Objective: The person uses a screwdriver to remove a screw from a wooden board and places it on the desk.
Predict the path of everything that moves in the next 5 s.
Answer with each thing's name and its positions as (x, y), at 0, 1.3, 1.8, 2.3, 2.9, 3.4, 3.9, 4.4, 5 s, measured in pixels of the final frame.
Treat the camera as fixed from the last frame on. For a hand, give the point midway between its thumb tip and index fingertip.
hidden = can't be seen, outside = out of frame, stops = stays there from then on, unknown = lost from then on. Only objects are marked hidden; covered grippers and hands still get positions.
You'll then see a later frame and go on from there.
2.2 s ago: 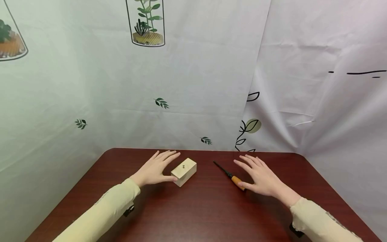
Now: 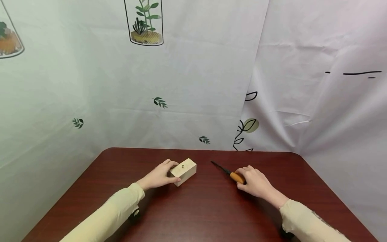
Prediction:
light wooden block: (184, 172) (192, 176) (194, 178) (196, 182) (200, 186) (201, 188) (202, 189) (201, 191) (202, 194)
orange-handled screwdriver: (229, 173) (228, 161) (230, 157) (228, 155) (224, 152) (215, 156) (213, 158) (213, 160) (213, 162)
small metal screw: (183, 166) (191, 171) (192, 173) (195, 176) (199, 180) (201, 183) (201, 183) (201, 186) (201, 188)
left hand: (177, 175) (183, 179) (183, 179) (186, 182) (190, 186) (191, 189) (191, 189) (191, 191) (191, 193)
right hand: (236, 181) (232, 162) (232, 156) (230, 151) (227, 142) (218, 142) (214, 144) stops

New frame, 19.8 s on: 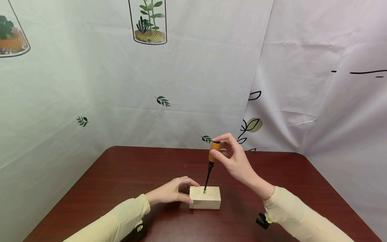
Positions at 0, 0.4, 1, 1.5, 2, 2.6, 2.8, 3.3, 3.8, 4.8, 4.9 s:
right hand: (211, 147) (212, 147) (212, 146) (214, 146) (211, 147) (212, 148) (210, 149) (211, 148) (213, 148) (218, 145) (217, 145)

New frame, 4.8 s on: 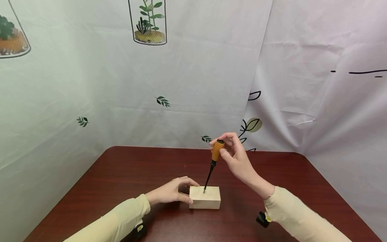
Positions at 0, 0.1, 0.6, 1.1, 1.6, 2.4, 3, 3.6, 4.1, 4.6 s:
right hand: (218, 145) (217, 145) (212, 147) (215, 146) (212, 147) (213, 145) (217, 144) (210, 148) (213, 144) (211, 147)

